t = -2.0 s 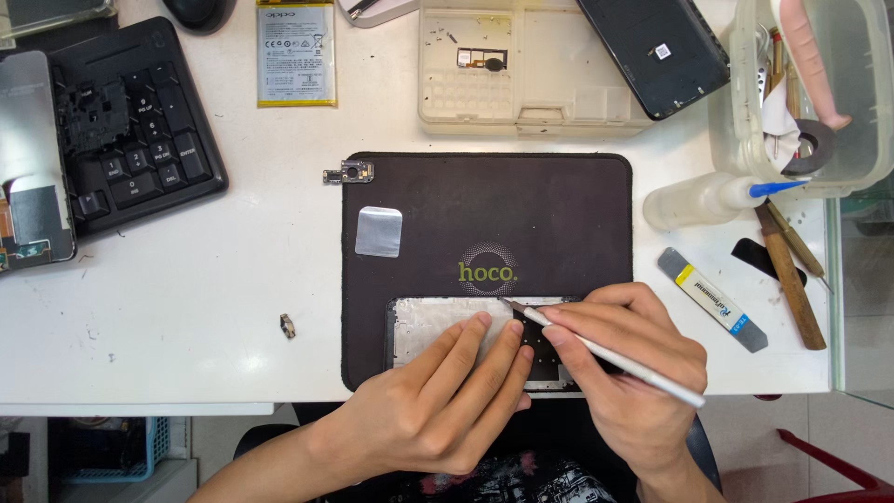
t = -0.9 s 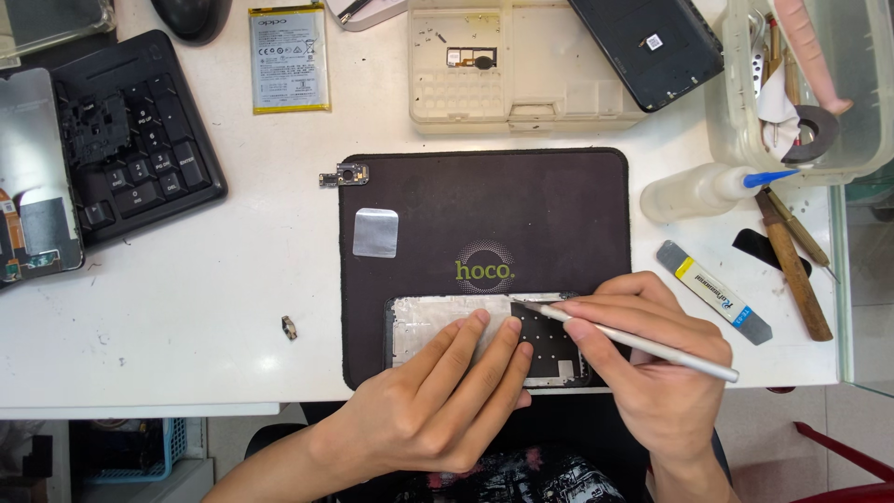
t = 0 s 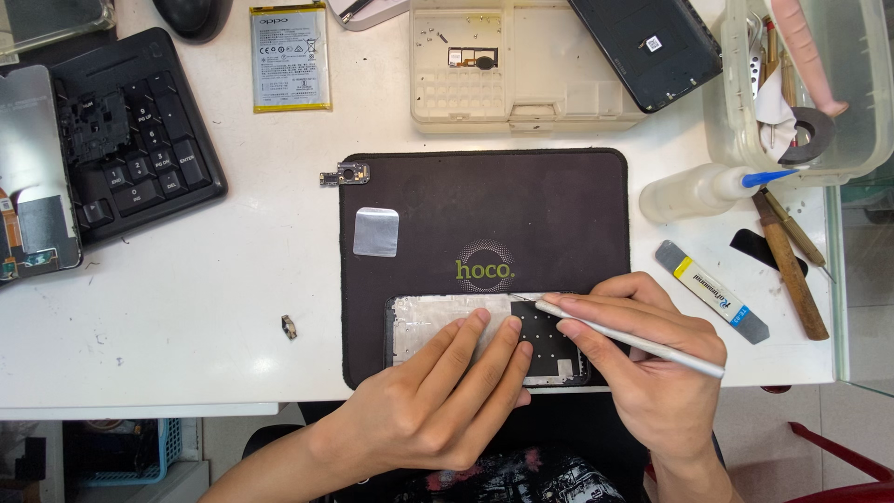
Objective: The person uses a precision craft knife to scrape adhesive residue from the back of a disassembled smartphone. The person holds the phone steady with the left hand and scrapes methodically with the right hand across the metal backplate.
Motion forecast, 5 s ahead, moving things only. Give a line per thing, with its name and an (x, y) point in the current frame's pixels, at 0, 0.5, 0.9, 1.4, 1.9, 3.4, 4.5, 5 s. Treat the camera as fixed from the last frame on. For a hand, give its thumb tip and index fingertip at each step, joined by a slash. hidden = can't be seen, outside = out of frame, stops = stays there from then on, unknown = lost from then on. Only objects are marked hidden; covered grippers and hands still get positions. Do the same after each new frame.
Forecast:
silver precision craft knife: (617, 334) (612, 339) (605, 336) (608, 337) (600, 334) (515, 330) (540, 283) (583, 300)
right hand: (565, 325)/(565, 294) (562, 326)/(563, 294) (555, 332)/(554, 298) (555, 326)/(556, 292) (548, 331)/(547, 297) (518, 312)/(511, 296) (522, 293)/(522, 284) (550, 310)/(553, 305)

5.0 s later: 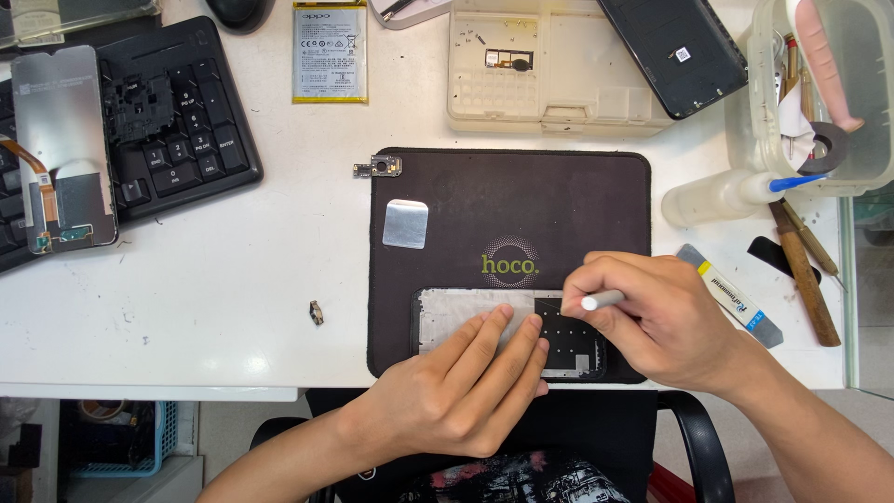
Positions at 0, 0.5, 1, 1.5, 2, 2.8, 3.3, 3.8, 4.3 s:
silver precision craft knife: (606, 298) (642, 322) (643, 322) (644, 323) (655, 340) (655, 333) (661, 350) (635, 348) (654, 346)
disassembled smartphone frame with metal backplate: (508, 335) (508, 336) (511, 332) (549, 338) stops
left hand: (547, 391)/(534, 341) (546, 391)/(534, 341) (536, 378)/(533, 332) (542, 387)/(554, 346) (538, 374)/(553, 337) (541, 384)/(557, 344) (537, 379)/(553, 342) stops
right hand: (573, 307)/(576, 302) (616, 322)/(635, 326) (714, 438)/(690, 403) (625, 329)/(619, 306) (645, 346)/(645, 326) (645, 337)/(643, 319) (637, 352)/(639, 331) (624, 347)/(623, 325) (631, 344)/(631, 325)

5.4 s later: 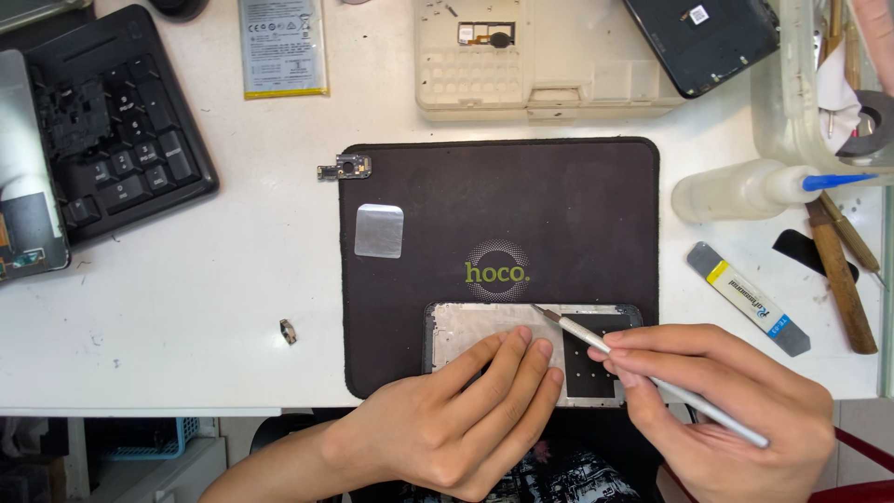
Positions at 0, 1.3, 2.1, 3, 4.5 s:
silver precision craft knife: (650, 374) (649, 355) (627, 351) (638, 353) (597, 352)
right hand: (604, 357)/(602, 332) (639, 359)/(638, 339) (606, 357)/(611, 337) (614, 346)/(615, 328) (579, 357)/(574, 334)

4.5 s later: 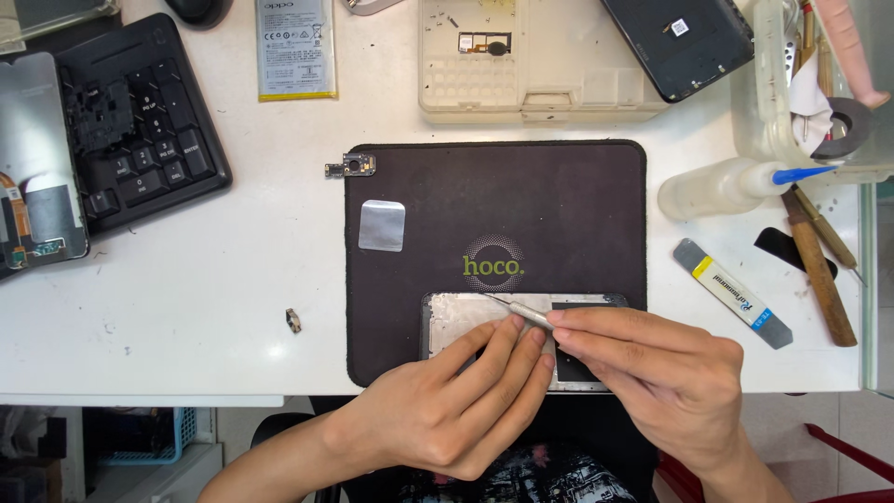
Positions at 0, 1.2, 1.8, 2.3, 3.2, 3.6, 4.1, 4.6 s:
silver precision craft knife: (587, 341) (594, 342) (582, 339) (603, 340) (585, 338) (618, 333) (613, 337) (637, 327)
left hand: (522, 381)/(545, 350) (540, 414)/(544, 349) (524, 385)/(546, 350) stops
right hand: (571, 347)/(565, 324) (584, 345)/(584, 325) (570, 345)/(559, 324) (591, 341)/(587, 321) (570, 338)/(562, 317) (613, 341)/(608, 318) (600, 340)/(596, 317) (633, 327)/(628, 303)

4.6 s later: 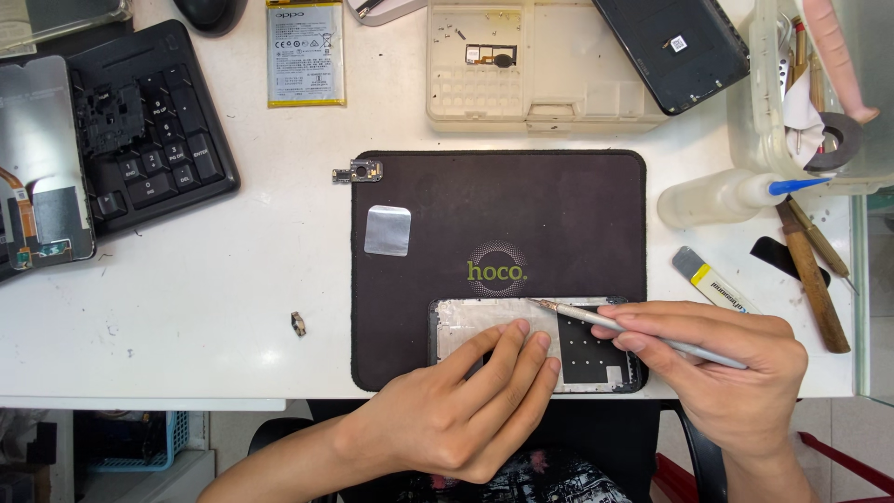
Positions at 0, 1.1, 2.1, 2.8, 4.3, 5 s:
silver precision craft knife: (637, 333) (626, 344) (604, 361) (622, 362) (617, 362) (624, 355)
right hand: (633, 332)/(628, 309) (613, 341)/(615, 314) (587, 357)/(592, 328) (597, 352)/(602, 326) stops

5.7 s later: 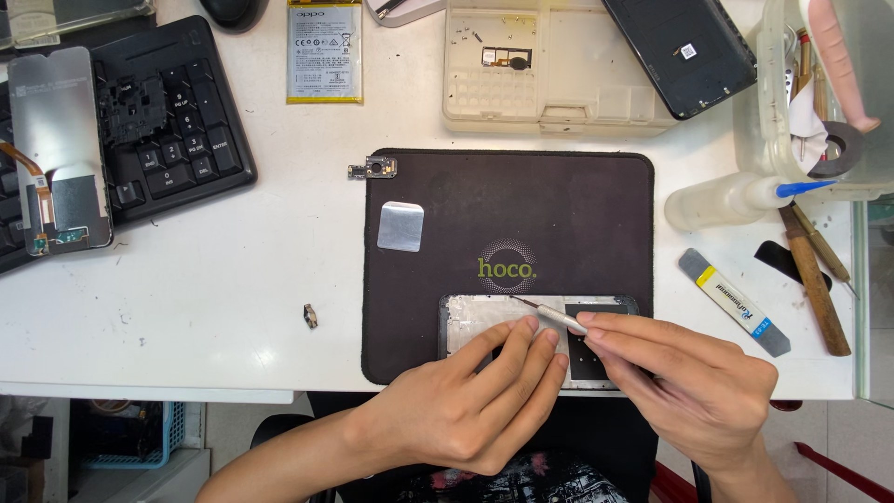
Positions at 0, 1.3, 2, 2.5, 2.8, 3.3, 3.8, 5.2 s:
silver precision craft knife: (613, 347) (606, 347) (596, 344) (609, 344) (600, 346) (624, 348) (582, 339) (586, 344)
right hand: (600, 347)/(601, 328) (594, 344)/(595, 327) (589, 348)/(588, 329) (587, 341)/(585, 321) (586, 349)/(584, 329) (617, 346)/(621, 333) (571, 349)/(566, 329) (572, 349)/(567, 328)

